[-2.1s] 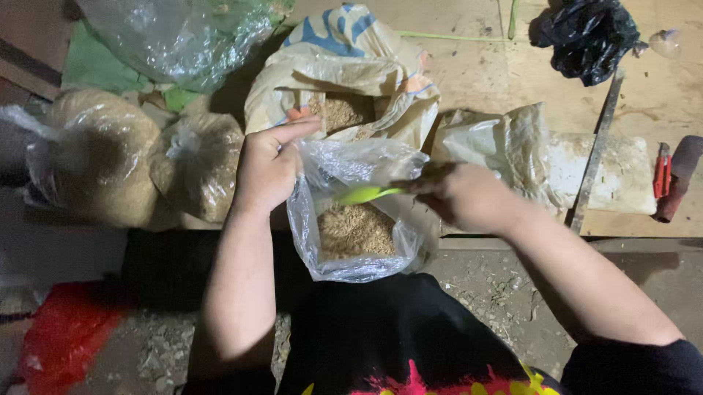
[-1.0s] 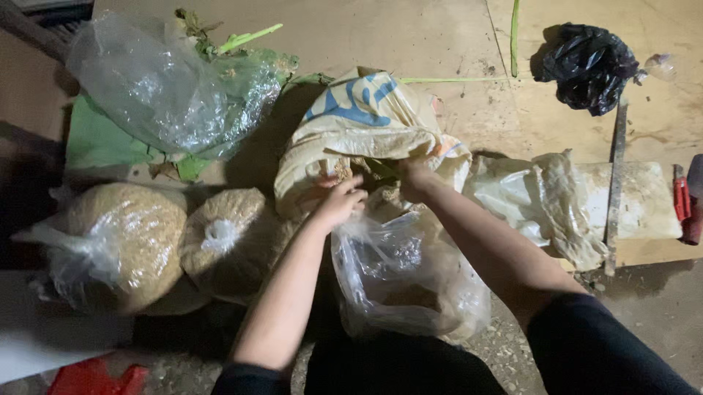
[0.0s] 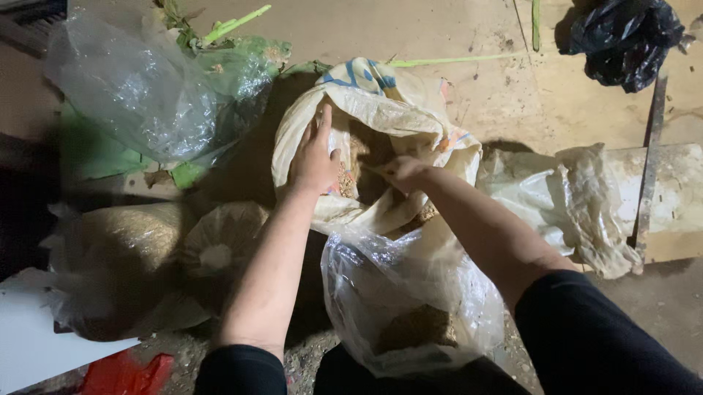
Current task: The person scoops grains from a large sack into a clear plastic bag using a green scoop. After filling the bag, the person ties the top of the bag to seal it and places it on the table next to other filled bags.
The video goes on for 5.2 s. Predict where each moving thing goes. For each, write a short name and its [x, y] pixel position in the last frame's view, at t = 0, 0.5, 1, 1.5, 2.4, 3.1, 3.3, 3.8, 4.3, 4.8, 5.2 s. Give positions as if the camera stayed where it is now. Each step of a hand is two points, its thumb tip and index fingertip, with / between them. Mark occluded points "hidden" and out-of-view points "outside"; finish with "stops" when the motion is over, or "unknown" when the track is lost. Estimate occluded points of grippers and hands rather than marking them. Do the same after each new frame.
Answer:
green plastic scoop: [373, 172] [362, 178] [387, 170] [452, 204] [434, 161] [379, 168] [369, 170] [383, 168] [443, 179] [449, 280] [502, 174]
clear plastic bag of grain: [412, 302] [412, 302] [412, 302] [433, 302] [421, 282] [418, 286] [418, 286] [424, 272] [427, 278] [438, 268] [440, 282]
left hand: [338, 153]/[324, 104] [341, 168]/[327, 120] [355, 203]/[351, 196] [377, 222]/[373, 216] [357, 177]/[379, 199] [367, 205]/[336, 173] [368, 223]/[347, 167] [383, 218]/[362, 190] [405, 262]/[401, 245] [430, 198]/[429, 195] [417, 226]/[415, 226]
right hand: [385, 176]/[374, 171] [377, 190]/[383, 190] [410, 176]/[409, 169] [492, 202]/[480, 197] [473, 173]/[468, 167] [392, 169]/[393, 169] [381, 189]/[381, 184] [417, 173]/[407, 167] [485, 184]/[466, 178] [506, 279]/[473, 263] [549, 199]/[531, 182]

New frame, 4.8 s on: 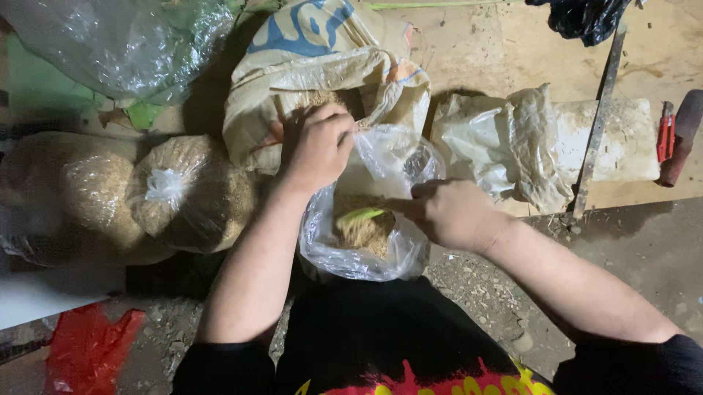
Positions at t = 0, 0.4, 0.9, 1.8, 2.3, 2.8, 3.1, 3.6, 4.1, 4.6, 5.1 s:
green plastic scoop: [366, 214] [410, 103] [370, 114] [341, 123] [361, 98] [405, 133] [394, 213] [412, 142] [332, 110] [327, 123] [339, 123]
clear plastic bag of grain: [368, 211] [370, 225] [365, 227] [365, 227] [366, 226] [371, 220] [375, 213] [364, 216] [365, 243] [364, 221] [362, 218]
left hand: [352, 136]/[351, 132] [339, 162]/[339, 164] [312, 102]/[301, 64] [305, 103]/[295, 67] [312, 130]/[311, 129] [323, 163]/[321, 159] [311, 133]/[313, 131] [297, 153]/[305, 138] [330, 154]/[333, 151] [329, 158]/[339, 155] [321, 150]/[331, 147]
right hand: [418, 213]/[391, 199] [452, 131]/[441, 116] [365, 110]/[361, 105] [363, 134]/[357, 125] [396, 104]/[394, 103] [468, 116]/[444, 118] [432, 207]/[419, 202] [466, 151]/[452, 143] [356, 117]/[352, 109] [352, 150]/[357, 150] [382, 144]/[362, 139]

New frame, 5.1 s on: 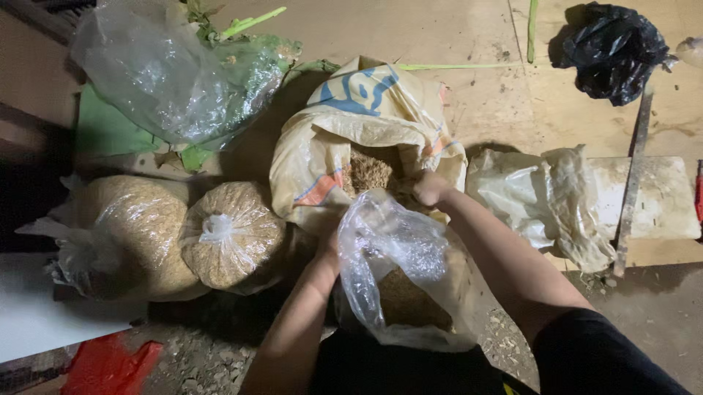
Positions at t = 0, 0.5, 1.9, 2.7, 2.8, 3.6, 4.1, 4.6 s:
green plastic scoop: [379, 176] [425, 163] [402, 165] [382, 170] stops
clear plastic bag of grain: [404, 274] [397, 274] [393, 262] [392, 267] [391, 255] [408, 253] [399, 264] [394, 265]
left hand: [371, 209]/[378, 204] [334, 212]/[354, 210] [340, 285]/[346, 270] [393, 305]/[383, 282] [363, 293]/[367, 285] [321, 230]/[331, 214] [342, 309]/[353, 246] [377, 252]/[389, 228]
right hand: [417, 195]/[396, 188] [468, 181]/[441, 173] [434, 180]/[426, 168] [485, 264]/[475, 258] [516, 248]/[504, 252] [677, 187]/[644, 191] [539, 224]/[524, 236] [421, 321]/[459, 242]

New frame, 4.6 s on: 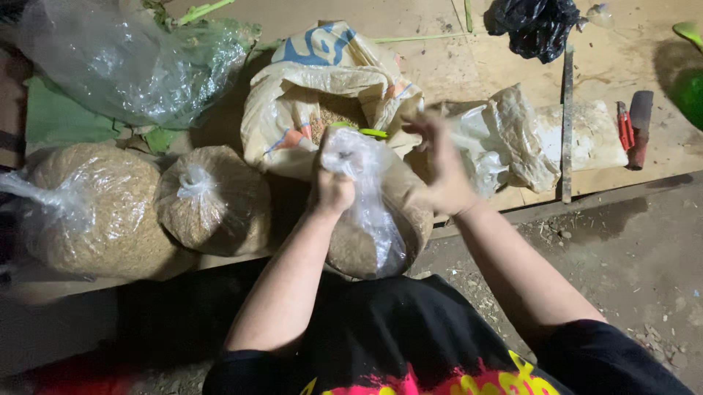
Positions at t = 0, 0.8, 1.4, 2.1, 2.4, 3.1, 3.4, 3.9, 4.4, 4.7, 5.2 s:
clear plastic bag of grain: [373, 214] [362, 200] [362, 207] [368, 199] [371, 211] [365, 215] [373, 214] [364, 198] [357, 212] [349, 195] [349, 195]
left hand: [350, 160]/[358, 139] [341, 184]/[344, 177] [383, 234]/[382, 184] [370, 187]/[375, 177] [381, 174]/[396, 145] [378, 212]/[370, 187] [378, 210]/[379, 192] [365, 183]/[366, 162] [369, 221]/[361, 184] [290, 195]/[294, 153] [301, 130]/[291, 129]
right hand: [396, 203]/[416, 126] [406, 161]/[399, 156] [361, 192]/[354, 173] [365, 223]/[366, 172] [359, 203]/[352, 182] [354, 218]/[339, 201] [366, 182]/[360, 165] [397, 149]/[387, 115] [407, 205]/[404, 191] [446, 150]/[455, 135] [389, 119]/[433, 77]

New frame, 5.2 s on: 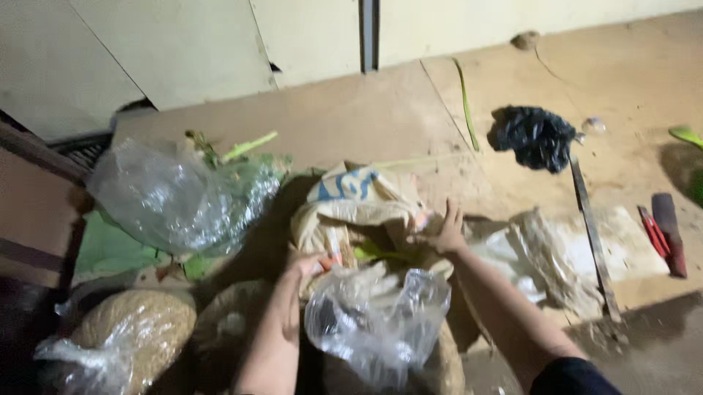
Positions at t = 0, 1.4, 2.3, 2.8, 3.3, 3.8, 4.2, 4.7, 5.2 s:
clear plastic bag of grain: [382, 335] [382, 335] [368, 332] [377, 310] [380, 320] [384, 315] [390, 308] [386, 313] [375, 324]
large woven grain sack: [365, 225] [367, 228] [379, 200] stops
left hand: [328, 251]/[319, 248] [301, 212]/[279, 201] [383, 328]/[373, 296] [398, 322]/[400, 293] [408, 306]/[403, 288] [381, 307]/[376, 288] [403, 309]/[399, 295] [375, 298]/[373, 288] [387, 307]/[393, 287]
right hand: [415, 238]/[454, 198] [412, 196]/[437, 168] [360, 349]/[353, 310] [381, 274]/[376, 260] [382, 316]/[368, 277] [385, 333]/[379, 278] [388, 353]/[378, 311] [377, 347]/[371, 301] [373, 330]/[368, 281]

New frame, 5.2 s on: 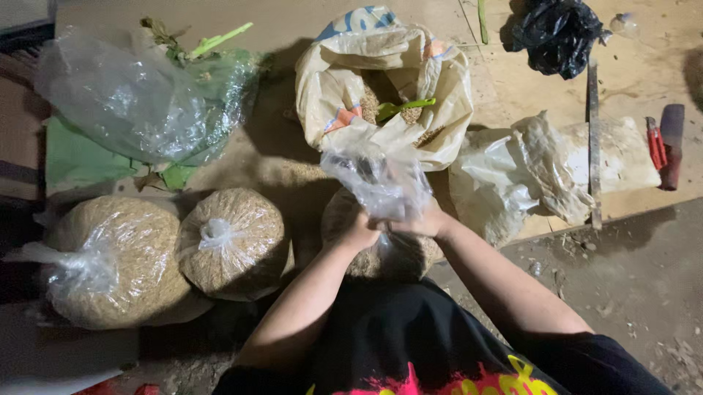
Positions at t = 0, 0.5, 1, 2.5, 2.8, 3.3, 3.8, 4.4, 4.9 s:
left hand: [389, 208]/[395, 189] [393, 205]/[395, 196] [386, 207]/[388, 198] [398, 220]/[395, 183] [395, 231]/[382, 175] [386, 228]/[393, 193] [381, 223]/[392, 214] [377, 238]/[388, 202] [379, 224]/[387, 215]
right hand: [377, 229]/[372, 181] [372, 194]/[362, 184] [389, 172]/[385, 166] [382, 227]/[379, 196] [393, 233]/[383, 205] [388, 222]/[380, 202] [388, 228]/[388, 214] [385, 234]/[392, 221] [384, 227]/[388, 209]

